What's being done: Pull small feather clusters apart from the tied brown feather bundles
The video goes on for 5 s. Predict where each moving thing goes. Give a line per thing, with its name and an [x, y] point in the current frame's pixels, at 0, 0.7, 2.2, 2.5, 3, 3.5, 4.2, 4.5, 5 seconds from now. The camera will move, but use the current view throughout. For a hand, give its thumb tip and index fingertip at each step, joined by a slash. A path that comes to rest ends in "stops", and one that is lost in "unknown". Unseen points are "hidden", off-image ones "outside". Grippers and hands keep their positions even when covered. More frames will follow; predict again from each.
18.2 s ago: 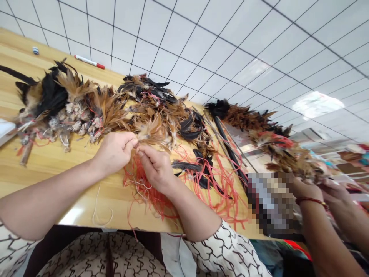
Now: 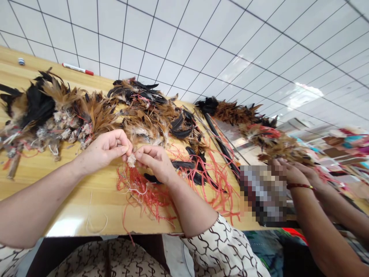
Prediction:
tied brown feather bundle: [135, 141] [136, 144] [88, 119] [86, 115] [83, 116] stops
left hand: [134, 150]/[126, 150] [131, 154]/[123, 154] [86, 126]/[82, 122] [90, 119]/[84, 115] [140, 156]/[140, 157] [146, 151]/[142, 149] [156, 152]/[146, 146] [150, 152]/[142, 152] [153, 152]/[146, 142]
right hand: [133, 154]/[137, 161] [138, 160]/[135, 159] [167, 133]/[164, 135] [168, 136]/[167, 138] [161, 146]/[161, 144] [161, 137]/[169, 143] [143, 146]/[151, 148] [141, 147]/[147, 145] [151, 138]/[154, 142]

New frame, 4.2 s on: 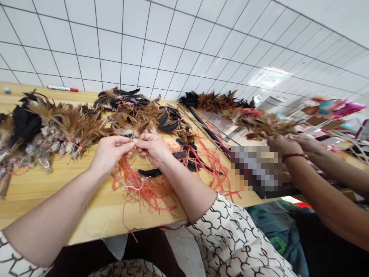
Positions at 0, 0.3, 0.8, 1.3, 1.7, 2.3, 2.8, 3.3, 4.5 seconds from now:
small brown feather cluster: [139, 129] [139, 131] [145, 131] [145, 133] [144, 136] [130, 136] [128, 125] [131, 127] [133, 127]
left hand: [143, 144]/[134, 142] [138, 146]/[131, 148] [139, 144]/[133, 138] [138, 142]/[133, 138] [132, 144]/[134, 145] [127, 145]/[128, 151] [127, 138]/[126, 143] [132, 142]/[128, 146] [136, 142]/[131, 144]
right hand: [130, 140]/[139, 143] [128, 143]/[136, 142] [136, 133]/[141, 137] [133, 135]/[137, 139] [129, 136]/[134, 141] [138, 130]/[143, 134] [152, 131]/[155, 134] [154, 138]/[154, 140] [129, 134]/[137, 138]

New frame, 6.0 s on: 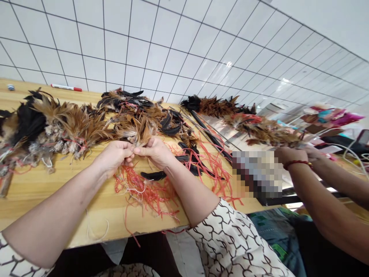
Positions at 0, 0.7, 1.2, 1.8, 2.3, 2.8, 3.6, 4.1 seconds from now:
small brown feather cluster: [139, 135] [149, 133] [147, 134] [148, 134] [147, 137] [138, 142] [132, 126] [131, 127]
left hand: [136, 153]/[133, 154] [147, 146]/[138, 144] [140, 142]/[133, 139] [135, 145]/[139, 144] [134, 147]/[139, 155] [131, 146]/[130, 154] [131, 138]/[128, 143] [128, 138]/[129, 142]

